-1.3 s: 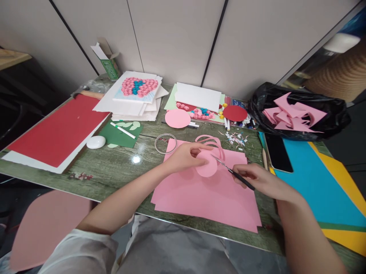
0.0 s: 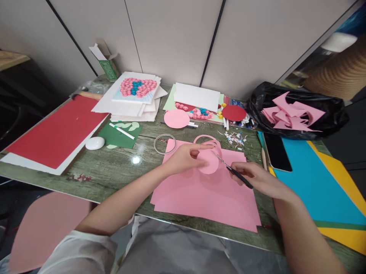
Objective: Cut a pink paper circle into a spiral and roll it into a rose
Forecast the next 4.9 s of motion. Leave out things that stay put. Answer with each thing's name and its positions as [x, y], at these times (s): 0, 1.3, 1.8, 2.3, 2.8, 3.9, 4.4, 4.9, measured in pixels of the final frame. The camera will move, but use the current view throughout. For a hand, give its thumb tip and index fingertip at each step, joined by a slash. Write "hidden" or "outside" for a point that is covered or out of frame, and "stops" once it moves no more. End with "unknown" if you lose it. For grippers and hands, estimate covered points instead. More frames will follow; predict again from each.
left hand: [207, 164]/[214, 147] [205, 160]/[213, 145] [204, 166]/[215, 153] [201, 167]/[217, 155] [199, 164]/[216, 151] [204, 164]/[214, 153] [201, 164]/[215, 156] [205, 159]/[212, 142]
right hand: [233, 174]/[239, 182] [236, 175]/[244, 183] [235, 176]/[243, 185] [234, 178]/[246, 184] [236, 177]/[248, 183] [235, 176]/[245, 182] [237, 178]/[250, 183] [236, 174]/[243, 181]

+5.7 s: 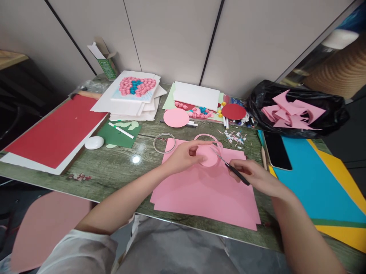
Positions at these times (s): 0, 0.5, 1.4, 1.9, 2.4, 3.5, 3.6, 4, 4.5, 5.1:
left hand: [207, 159]/[213, 145] [207, 160]/[213, 144] [206, 152]/[207, 138] [207, 158]/[212, 142] [205, 157]/[212, 143] [205, 156]/[210, 144] [206, 158]/[211, 147] [205, 160]/[213, 150] [204, 160]/[213, 151] [208, 159]/[212, 144]

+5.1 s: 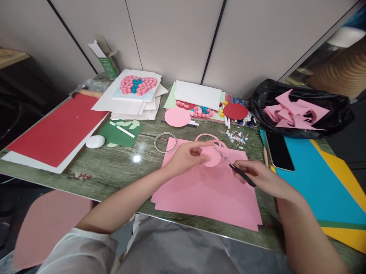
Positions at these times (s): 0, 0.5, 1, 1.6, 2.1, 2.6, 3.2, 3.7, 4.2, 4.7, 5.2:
left hand: [210, 159]/[214, 144] [208, 162]/[216, 149] [206, 160]/[215, 147] [207, 158]/[213, 146] [206, 156]/[212, 146] [208, 162]/[216, 153] [205, 159]/[214, 147] [206, 156]/[212, 145] stops

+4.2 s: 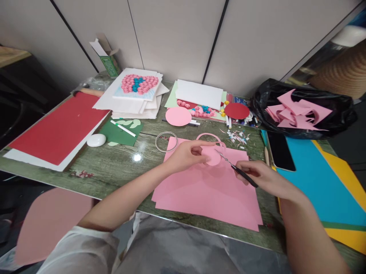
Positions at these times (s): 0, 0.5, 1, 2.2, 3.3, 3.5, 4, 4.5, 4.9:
left hand: [209, 160]/[216, 145] [208, 160]/[216, 144] [207, 158]/[214, 144] [207, 159]/[216, 147] [209, 156]/[213, 140] stops

